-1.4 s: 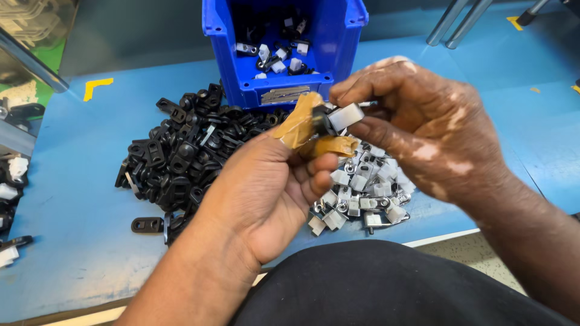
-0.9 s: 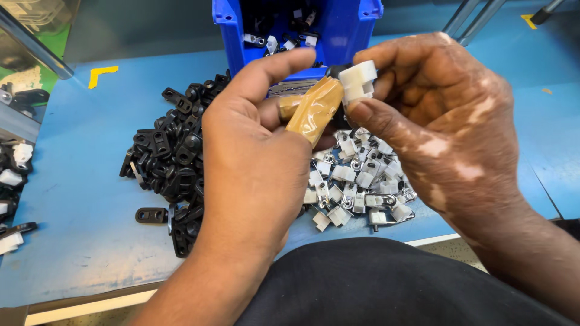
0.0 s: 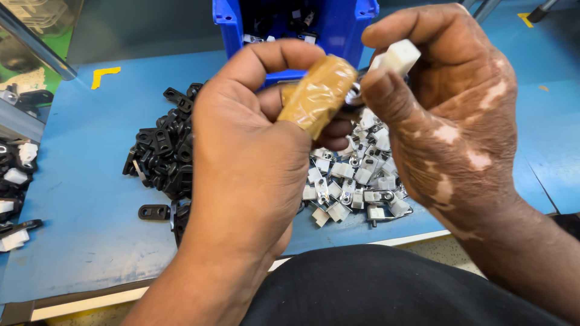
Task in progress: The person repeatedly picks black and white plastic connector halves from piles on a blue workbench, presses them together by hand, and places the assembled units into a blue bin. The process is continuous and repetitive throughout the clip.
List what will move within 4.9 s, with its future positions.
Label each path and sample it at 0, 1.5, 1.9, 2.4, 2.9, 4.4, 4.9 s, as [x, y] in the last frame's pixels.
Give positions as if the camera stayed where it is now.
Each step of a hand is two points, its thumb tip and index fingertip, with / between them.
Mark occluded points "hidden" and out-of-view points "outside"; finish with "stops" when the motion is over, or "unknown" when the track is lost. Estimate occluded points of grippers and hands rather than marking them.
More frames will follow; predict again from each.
black oval connector cover: [352, 98] [364, 83] [370, 90] [355, 120] hidden hidden hidden
white connector with metal plate: [392, 62] [376, 102] [378, 111] [366, 129] hidden hidden hidden
white connector with metal plate: hidden hidden hidden hidden hidden [340, 112] [359, 101]
left hand: [341, 70]/[326, 57] [320, 64]/[321, 48] [330, 137]/[320, 85] [346, 129]/[325, 93] [256, 147]/[259, 132] [313, 148]/[318, 108] [327, 115]/[327, 100]
right hand: [378, 81]/[383, 54] [362, 137]/[401, 81] [361, 150]/[405, 102] [363, 168]/[387, 121] [438, 88]/[457, 44] [344, 129]/[338, 105] [351, 131]/[370, 90]

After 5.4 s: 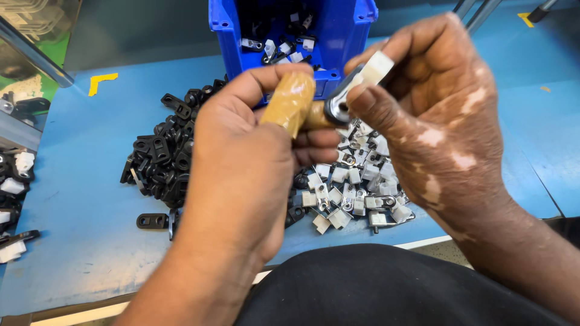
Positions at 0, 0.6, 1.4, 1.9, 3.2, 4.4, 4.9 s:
black oval connector cover: [337, 101] [337, 73] [320, 70] [330, 86] hidden hidden hidden
white connector with metal plate: [370, 74] [391, 51] [351, 86] [330, 115] hidden hidden hidden
black oval connector cover: hidden hidden hidden hidden [286, 141] [325, 104] [340, 114]
white connector with metal plate: hidden hidden hidden hidden [371, 165] [341, 88] [360, 94]
left hand: [305, 91]/[312, 81] [320, 59]/[312, 38] [295, 90]/[291, 57] [304, 105]/[314, 46] [271, 145]/[283, 114] [303, 114]/[304, 63] [324, 90]/[333, 77]
right hand: [354, 91]/[382, 54] [361, 66]/[367, 59] [332, 93]/[352, 74] [305, 148]/[348, 80] [377, 169]/[376, 166] [345, 109]/[346, 66] [348, 105]/[354, 75]

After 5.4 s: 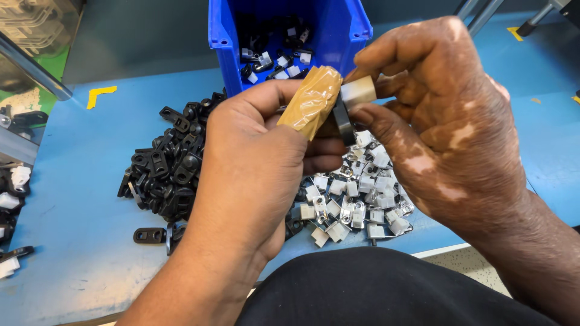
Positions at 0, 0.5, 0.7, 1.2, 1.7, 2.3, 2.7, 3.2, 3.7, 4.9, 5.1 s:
black oval connector cover: [343, 120] [346, 85] [334, 82] [334, 94] [325, 108] [347, 90] [364, 77] [391, 88] [396, 79] hidden hidden
white connector with metal plate: [358, 92] [368, 72] [355, 72] [361, 72] [354, 75] [379, 67] [384, 109] [390, 125] [402, 119] hidden hidden
black oval connector cover: hidden hidden hidden hidden hidden hidden hidden hidden hidden [296, 110] [301, 126]
left hand: [323, 95]/[337, 95] [348, 104]/[348, 60] [324, 111]/[311, 65] [315, 80]/[315, 62] [316, 82]/[305, 59] [314, 90]/[303, 48] [344, 61]/[327, 14] [365, 84]/[355, 37] [367, 137]/[335, 60] [268, 109]/[286, 110] [279, 118]/[297, 103]
right hand: [357, 115]/[376, 60] [364, 82]/[365, 54] [360, 104]/[375, 58] [347, 98]/[383, 61] [340, 96]/[355, 65] [347, 83]/[347, 64] [367, 150]/[396, 89] [337, 164]/[418, 89] [352, 156]/[399, 81] [364, 135]/[371, 123] [375, 104]/[367, 97]

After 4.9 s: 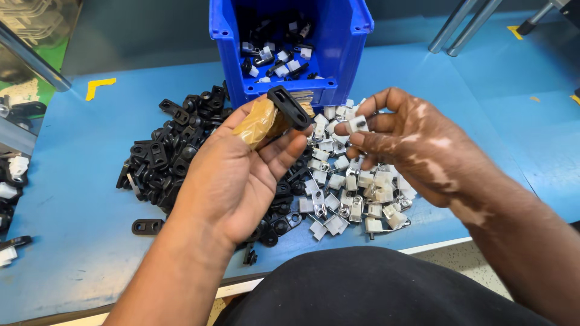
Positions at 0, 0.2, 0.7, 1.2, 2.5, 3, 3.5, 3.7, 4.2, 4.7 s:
black oval connector cover: [290, 108] [295, 123] [315, 117] [342, 120] [319, 92] [267, 93] [211, 93] [188, 93] [266, 95] [265, 111]
white connector with metal plate: [357, 127] [351, 116] [343, 91] [340, 79] [373, 57] [313, 79] [222, 127] [210, 122] [275, 138] [276, 153]
left hand: [261, 106]/[280, 107] [272, 115]/[291, 100] [284, 104]/[314, 116] [318, 111]/[316, 85] [310, 71]/[304, 37] [243, 69]/[230, 28] [174, 112]/[162, 83] [171, 112]/[166, 75] [257, 121]/[245, 71] [260, 137]/[252, 99]
right hand: [358, 132]/[365, 120] [367, 100]/[360, 94] [350, 106]/[354, 70] [342, 95]/[338, 68] [350, 65]/[367, 59] [276, 89]/[283, 75] [223, 154]/[218, 118] [202, 159]/[211, 102] [250, 189]/[294, 106] [275, 194]/[284, 126]

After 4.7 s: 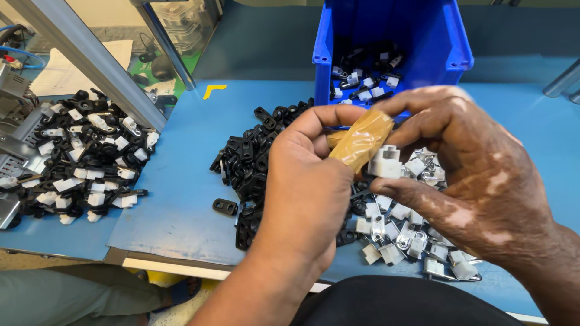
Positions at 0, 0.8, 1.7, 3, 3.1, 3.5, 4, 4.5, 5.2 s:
black oval connector cover: [390, 126] [383, 145] [354, 171] hidden hidden hidden hidden hidden hidden
white connector with metal plate: [386, 162] [372, 177] [366, 179] hidden hidden hidden hidden hidden hidden
black oval connector cover: hidden hidden hidden [354, 145] [360, 152] [381, 147] [394, 146] [393, 130] [418, 105]
white connector with metal plate: hidden hidden hidden [409, 164] [415, 147] [421, 127] [414, 141] [421, 126] [438, 100]
left hand: [371, 146]/[371, 115] [359, 160]/[359, 124] [327, 143]/[345, 126] [333, 141]/[343, 133] [344, 145]/[348, 140] [354, 119]/[376, 127] [378, 131]/[394, 142] [377, 127]/[396, 133] [407, 121]/[402, 92]
right hand: [378, 195]/[398, 140] [354, 208]/[392, 153] [362, 215]/[384, 143] [411, 164]/[410, 158] [425, 146]/[424, 138] [428, 134]/[420, 111] [409, 160]/[409, 139] [428, 138]/[428, 111] [435, 123]/[448, 86]

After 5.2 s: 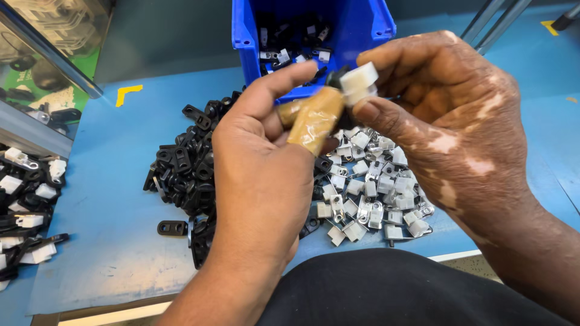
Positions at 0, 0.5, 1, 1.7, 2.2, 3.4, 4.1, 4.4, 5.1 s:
black oval connector cover: [339, 91] [347, 109] [357, 109] [402, 115] [438, 119] [438, 134] hidden hidden hidden
white connector with metal plate: [359, 82] [372, 91] [384, 82] [440, 85] [469, 139] [446, 167] hidden hidden hidden
left hand: [332, 110]/[321, 76] [334, 111]/[329, 79] [341, 105]/[340, 79] [366, 95]/[336, 37] [411, 112]/[404, 85] [389, 167]/[383, 119] [309, 191]/[310, 164] [299, 183]/[293, 158] [334, 173]/[345, 147]
right hand: [359, 110]/[367, 64] [370, 117]/[395, 76] [372, 107]/[410, 64] [392, 80]/[409, 79] [474, 164]/[482, 121] [418, 195]/[460, 138] [366, 183]/[368, 175] [341, 215]/[357, 199] [385, 145]/[382, 141]

